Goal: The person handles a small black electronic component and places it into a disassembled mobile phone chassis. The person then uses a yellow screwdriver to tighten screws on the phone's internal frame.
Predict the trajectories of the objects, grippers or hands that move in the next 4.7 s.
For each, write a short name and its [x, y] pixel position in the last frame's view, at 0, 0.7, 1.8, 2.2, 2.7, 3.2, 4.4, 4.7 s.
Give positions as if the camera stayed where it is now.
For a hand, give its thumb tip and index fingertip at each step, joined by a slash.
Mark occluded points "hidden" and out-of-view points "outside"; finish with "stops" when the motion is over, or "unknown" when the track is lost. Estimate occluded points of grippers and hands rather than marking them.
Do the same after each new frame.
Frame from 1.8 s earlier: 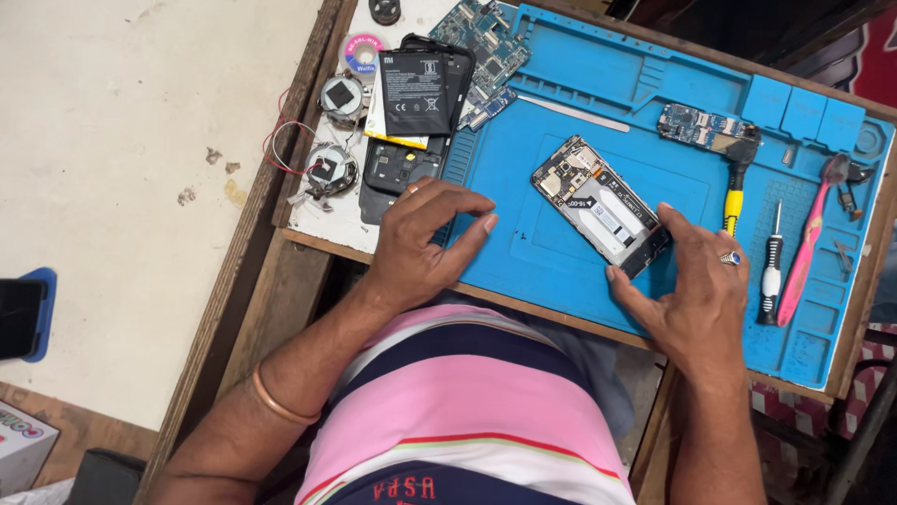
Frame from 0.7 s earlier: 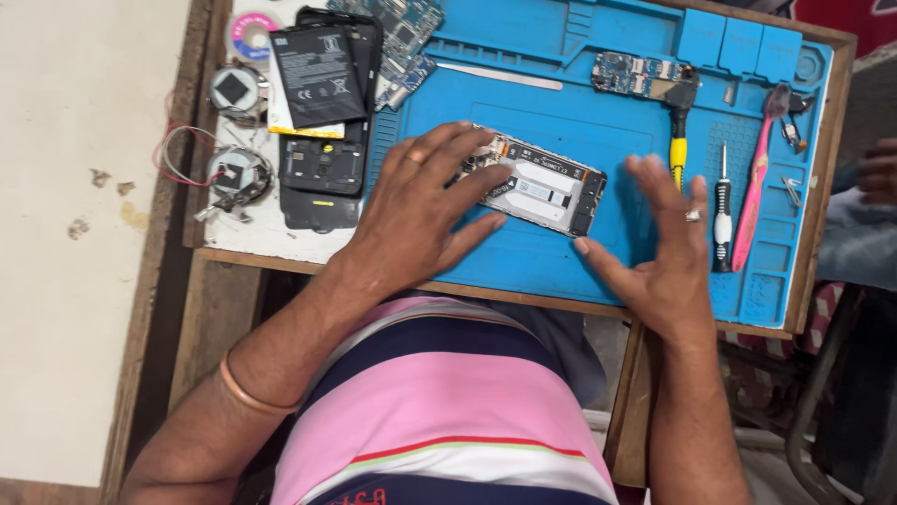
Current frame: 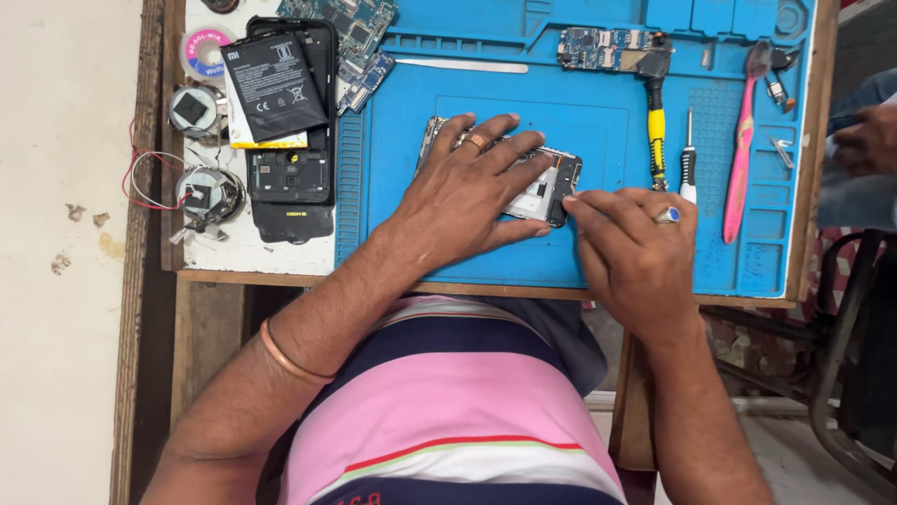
yellow and black screwdriver: [656, 126] [656, 126] [623, 160] [621, 151] [620, 104] [720, 185] [716, 188] [690, 184]
black and white screwdriver: [688, 175] [664, 174] [709, 184] [740, 195] [704, 174] [696, 152] stops
left hand: [546, 233]/[546, 157] [519, 243]/[548, 166] [586, 173]/[601, 138] [608, 147]/[613, 130] [629, 93]/[607, 83] [713, 183]/[699, 154] [517, 228]/[520, 173] [557, 262]/[542, 220]
right hand: [585, 229]/[570, 203] [634, 181]/[662, 159] [728, 196]/[716, 189] [734, 204]/[745, 191] [697, 190]/[705, 157] [702, 199]/[704, 188] [681, 189]/[782, 168] [669, 191]/[751, 146]

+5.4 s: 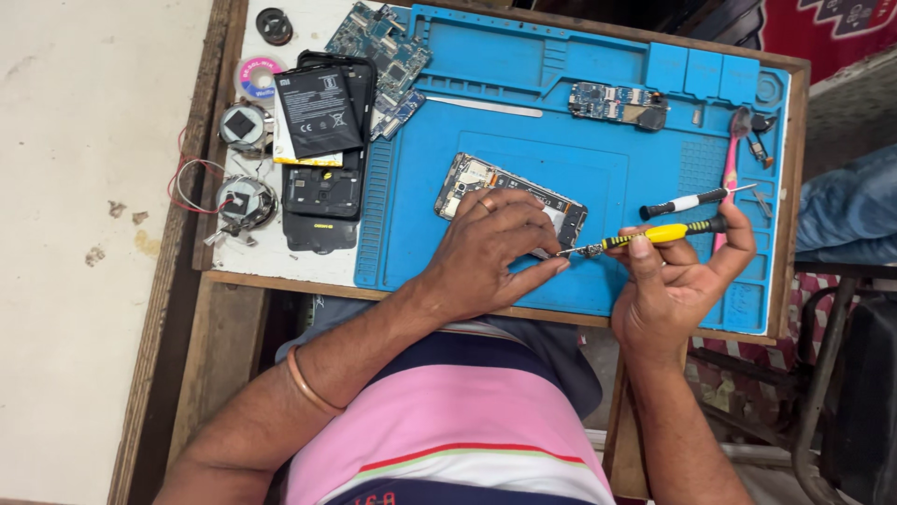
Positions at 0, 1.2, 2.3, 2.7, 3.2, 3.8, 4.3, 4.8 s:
yellow and black screwdriver: [664, 233] [680, 247] [654, 253] [653, 257] [654, 253] [674, 227] [659, 228] [651, 227]
left hand: [564, 270]/[553, 255] [552, 262]/[542, 257] [551, 261]/[545, 250] [550, 261]/[543, 251] [553, 265]/[543, 245] [512, 267]/[508, 192] stops
right hand: [641, 236]/[721, 210] [651, 251]/[744, 234] [626, 255]/[717, 244] [624, 255]/[715, 248] [629, 252]/[722, 248] [650, 234]/[747, 221] [635, 236]/[725, 215] [629, 232]/[714, 211]

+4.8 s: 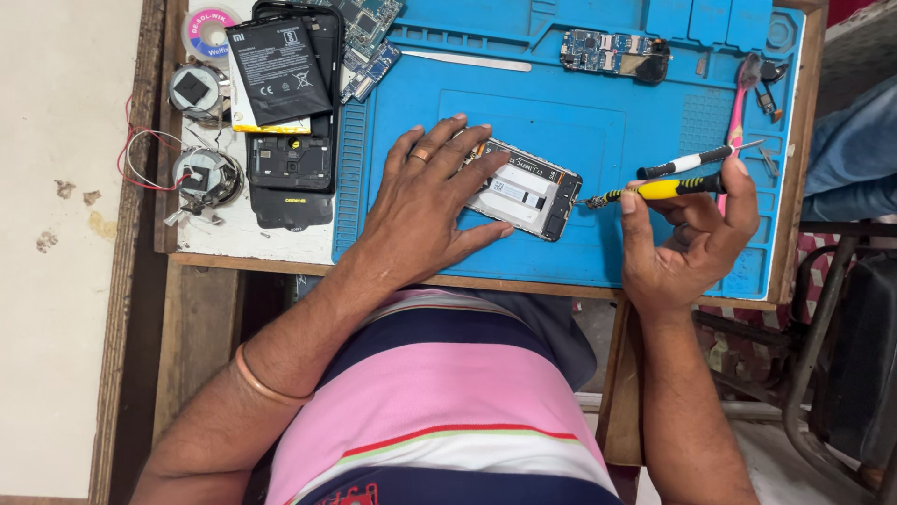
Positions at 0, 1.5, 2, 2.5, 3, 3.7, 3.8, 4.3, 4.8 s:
yellow and black screwdriver: [657, 189] [636, 182] [638, 182] [632, 192] [632, 187] [631, 190] [634, 191] [757, 179] [697, 168]
left hand: [510, 233]/[503, 158] [510, 234]/[501, 162] [511, 234]/[502, 161] [508, 235]/[500, 163] [508, 235]/[499, 161] [505, 236]/[496, 163] [505, 236]/[496, 164] [505, 223]/[483, 149] [506, 225]/[486, 149]
right hand: [633, 195]/[729, 171] [602, 194]/[686, 156] [597, 193]/[689, 154] [593, 198]/[683, 163] [589, 203]/[679, 159] [590, 197]/[680, 173] [589, 197]/[689, 174] [703, 193]/[840, 184] [661, 173]/[760, 163]

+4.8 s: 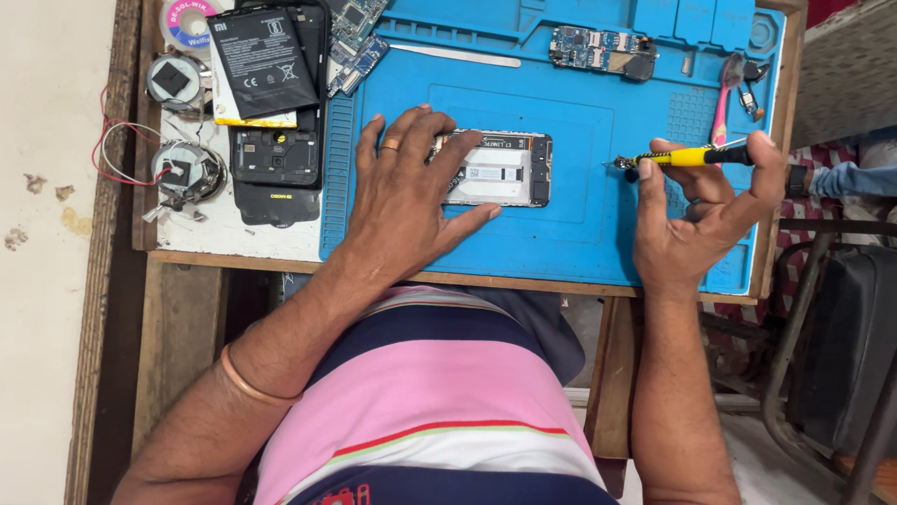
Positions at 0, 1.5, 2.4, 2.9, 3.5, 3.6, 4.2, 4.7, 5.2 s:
disassembled phone chassis: [476, 168] [486, 174] stops
yellow and black screwdriver: [687, 157] [657, 178] [638, 181] [637, 199] [623, 221] [644, 217] [691, 192] [630, 213] [620, 218]
left hand: [495, 217]/[474, 140] [514, 249]/[512, 222] [541, 249]/[535, 233] [531, 244]/[527, 235] [524, 236]/[516, 229] [524, 236]/[514, 230] [527, 234]/[515, 231] [526, 239]/[514, 231] [524, 241]/[515, 234]
right hand: [651, 163]/[749, 152] [618, 198]/[716, 143] [604, 201]/[691, 147] [597, 211]/[699, 166] [586, 233]/[682, 207] [603, 224]/[703, 191] [648, 212]/[770, 183] [591, 223]/[693, 196] [582, 229]/[685, 203]

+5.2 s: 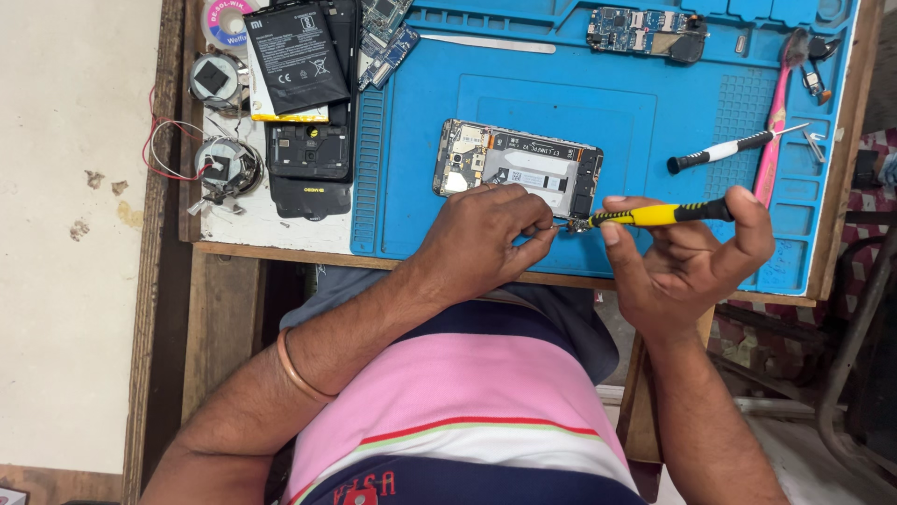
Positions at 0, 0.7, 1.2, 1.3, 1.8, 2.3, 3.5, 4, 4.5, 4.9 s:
yellow and black screwdriver: [653, 215] [651, 220] [667, 210] [689, 191] [680, 165] [663, 164] [626, 152] stops
left hand: [550, 237]/[541, 229] [550, 235]/[541, 227] [558, 237]/[539, 226] [558, 240]/[538, 228] [517, 221]/[508, 202] [517, 218]/[507, 202] [514, 216]/[502, 202] stops
right hand: [611, 225]/[725, 200] [611, 230]/[719, 205] [628, 221]/[743, 196] [645, 201]/[768, 184] [645, 174]/[757, 152] [632, 173]/[733, 152] [598, 171]/[674, 112] [586, 163]/[670, 114] [591, 166]/[667, 120] [588, 167]/[672, 110]

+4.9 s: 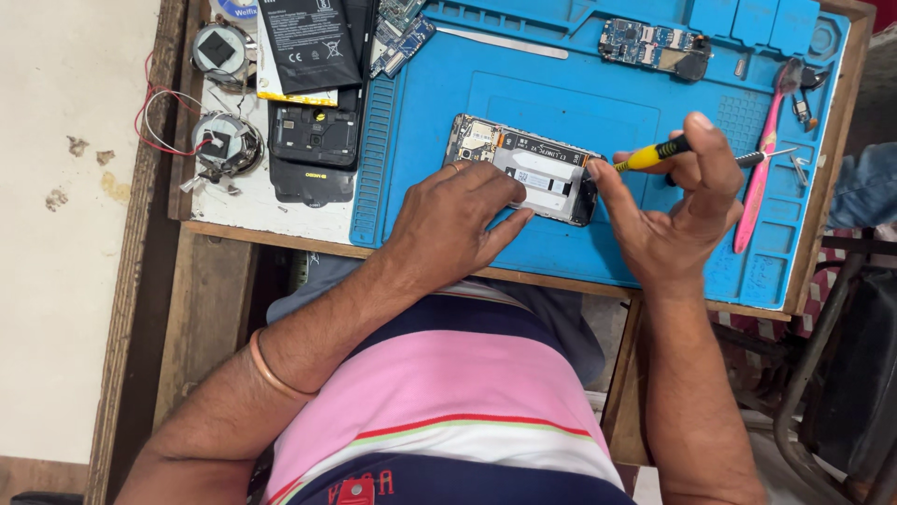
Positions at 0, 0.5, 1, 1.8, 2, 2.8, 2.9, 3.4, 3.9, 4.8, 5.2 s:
disassembled phone chassis: [521, 170] [522, 171] [521, 171] [518, 168] [520, 170] [523, 169] [522, 170] [524, 169] [538, 147] [526, 149] [526, 149]
yellow and black screwdriver: [643, 157] [650, 151] [648, 156] [635, 161] [646, 160] [653, 162] [651, 164] [659, 161] [665, 151] [645, 160] [657, 150]
left hand: [525, 217]/[514, 202] [523, 214]/[514, 200] [526, 214]/[516, 199] [523, 214]/[512, 199] [524, 214]/[513, 198] [521, 215]/[514, 200] [520, 215]/[513, 200] [526, 214]/[517, 198] [534, 196]/[521, 183] [427, 210]/[422, 197] [436, 206]/[431, 198]
right hand: [605, 168]/[701, 117] [604, 170]/[698, 112] [604, 172]/[701, 119] [603, 164]/[679, 128] [608, 163]/[699, 130] [612, 176]/[704, 138] [614, 174]/[704, 136] [608, 160]/[725, 125] [615, 162]/[718, 116] [604, 176]/[701, 138] [626, 158]/[712, 121]

